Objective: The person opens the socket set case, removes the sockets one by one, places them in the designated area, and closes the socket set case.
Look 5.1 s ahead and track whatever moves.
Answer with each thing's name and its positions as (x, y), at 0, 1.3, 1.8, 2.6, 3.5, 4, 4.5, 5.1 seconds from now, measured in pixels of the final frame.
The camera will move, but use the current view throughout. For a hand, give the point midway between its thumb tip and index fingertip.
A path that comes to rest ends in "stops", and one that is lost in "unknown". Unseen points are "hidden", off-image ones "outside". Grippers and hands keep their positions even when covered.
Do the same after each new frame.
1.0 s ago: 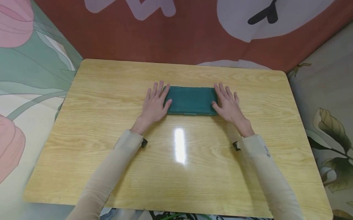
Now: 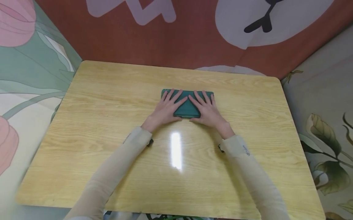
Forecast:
green plastic socket set case: (188, 103) (189, 103) (189, 105) (188, 107) (192, 116) (193, 115) (193, 111) (193, 108)
left hand: (186, 108) (186, 107) (186, 108) (183, 110) (172, 119) (181, 120) (186, 118) (186, 115)

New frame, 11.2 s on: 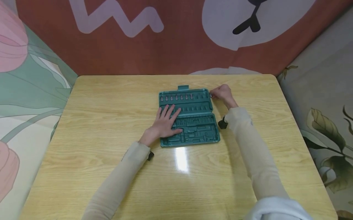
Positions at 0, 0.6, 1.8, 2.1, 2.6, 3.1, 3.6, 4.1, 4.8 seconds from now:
small chrome socket: (191, 96) (191, 96) (191, 96) (191, 96) (191, 96) (192, 97) (191, 96) (192, 94) (207, 91)
right hand: (213, 93) (213, 94) (214, 91) (207, 89) (193, 92) (192, 94) (192, 92) (193, 90) (208, 86)

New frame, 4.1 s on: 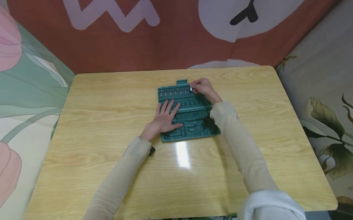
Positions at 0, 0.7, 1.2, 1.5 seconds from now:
small chrome socket: (191, 89) (205, 85) (212, 88) (213, 88)
right hand: (192, 84) (206, 80) (215, 83) (214, 84)

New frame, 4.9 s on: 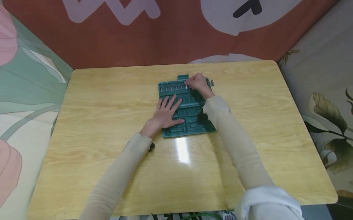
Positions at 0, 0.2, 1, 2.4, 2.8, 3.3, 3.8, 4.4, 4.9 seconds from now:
small chrome socket: (186, 87) (187, 86) (187, 85) (216, 85) stops
right hand: (187, 84) (187, 81) (187, 79) (218, 80) (217, 80) (217, 81) (218, 80) (216, 78) (185, 82)

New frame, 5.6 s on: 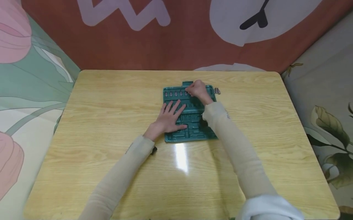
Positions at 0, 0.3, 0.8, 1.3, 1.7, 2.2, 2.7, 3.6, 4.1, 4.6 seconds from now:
small chrome socket: (186, 93) (186, 93) (187, 92) (188, 91) (192, 91) (216, 88) (222, 92) stops
right hand: (188, 90) (187, 91) (189, 86) (188, 87) (193, 87) (218, 83) (224, 87) (224, 88) (225, 88) (223, 84)

